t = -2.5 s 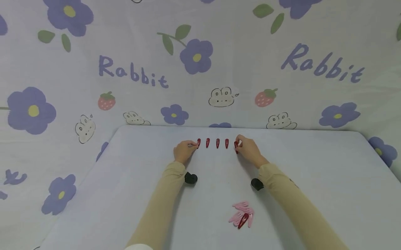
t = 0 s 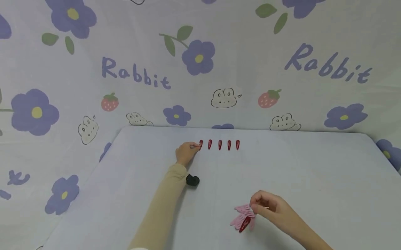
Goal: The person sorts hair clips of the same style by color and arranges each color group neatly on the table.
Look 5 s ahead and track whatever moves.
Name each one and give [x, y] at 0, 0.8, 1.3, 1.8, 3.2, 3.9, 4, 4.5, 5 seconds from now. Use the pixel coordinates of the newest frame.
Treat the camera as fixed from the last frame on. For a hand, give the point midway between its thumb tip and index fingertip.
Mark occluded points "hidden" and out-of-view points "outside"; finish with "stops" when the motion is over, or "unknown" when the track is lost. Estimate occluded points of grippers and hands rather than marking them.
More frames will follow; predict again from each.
red hair clip: [245, 224] [244, 226] [244, 225] [250, 214] [248, 150] [246, 145] stops
right hand: [251, 196] [245, 212] [246, 215] [246, 203] [249, 147] [247, 143] stops

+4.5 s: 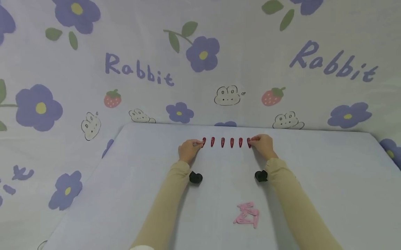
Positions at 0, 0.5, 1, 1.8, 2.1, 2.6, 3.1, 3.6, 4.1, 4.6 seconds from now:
pink hair clip: [246, 205] [246, 205] [246, 205] [246, 205] [246, 205] [246, 205] [248, 203] [245, 199] [221, 177] [202, 161]
left hand: [206, 143] [206, 142] [208, 142] [221, 150] [236, 168] [251, 190] [249, 196] [247, 193] [225, 170] [206, 157]
right hand: [250, 140] [252, 140] [259, 158] [254, 202] stops

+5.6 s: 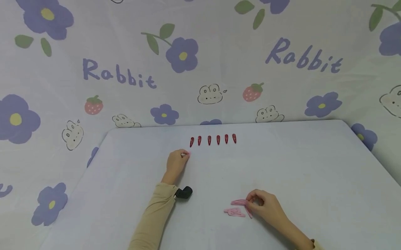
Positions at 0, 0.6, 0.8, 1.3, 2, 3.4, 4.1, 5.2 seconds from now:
pink hair clip: [239, 201] [240, 201] [240, 202] [246, 202] [218, 171] [199, 156] stops
right hand: [245, 194] [246, 193] [246, 194] [245, 187] [219, 163] [203, 150] [205, 146] [247, 169]

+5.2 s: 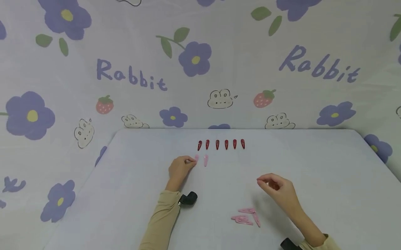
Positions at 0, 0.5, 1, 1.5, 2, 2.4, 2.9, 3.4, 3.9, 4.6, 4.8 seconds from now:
pink hair clip: [247, 210] [247, 210] [246, 210] [246, 211] [247, 211] [252, 209] [252, 200] [237, 174] [219, 163] stops
right hand: [257, 176] [249, 191] [248, 200] [248, 199] [249, 199] [249, 195] [250, 187] [235, 166] [222, 157] stops

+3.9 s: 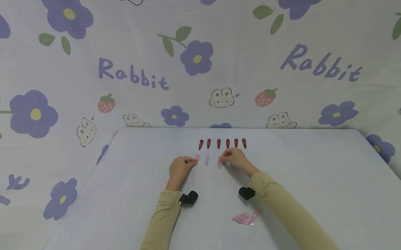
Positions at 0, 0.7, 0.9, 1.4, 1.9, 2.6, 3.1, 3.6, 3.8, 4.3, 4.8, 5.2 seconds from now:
pink hair clip: [240, 217] [240, 217] [240, 217] [240, 217] [240, 217] [240, 217] [240, 217] [241, 218] [239, 216] [242, 211] [244, 204] [232, 168]
right hand: [223, 156] [222, 154] [222, 154] [227, 139] [239, 164] [241, 203] [243, 206] [243, 207] [243, 206] [239, 200] [244, 193] [234, 161]

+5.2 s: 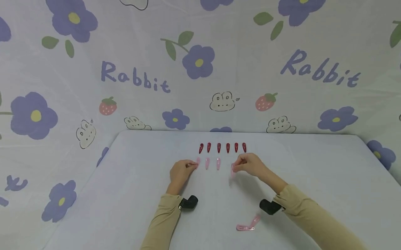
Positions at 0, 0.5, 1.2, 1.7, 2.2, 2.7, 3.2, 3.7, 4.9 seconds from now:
pink hair clip: [232, 171] [228, 164] stops
pink hair clip: [244, 228] [244, 228] [244, 228] [244, 228] [244, 228] [244, 228] [242, 227] [240, 224] [245, 207]
right hand: [235, 165] [231, 159] [231, 158] [231, 156] [240, 166] [243, 207] [242, 215] [240, 215] [246, 198]

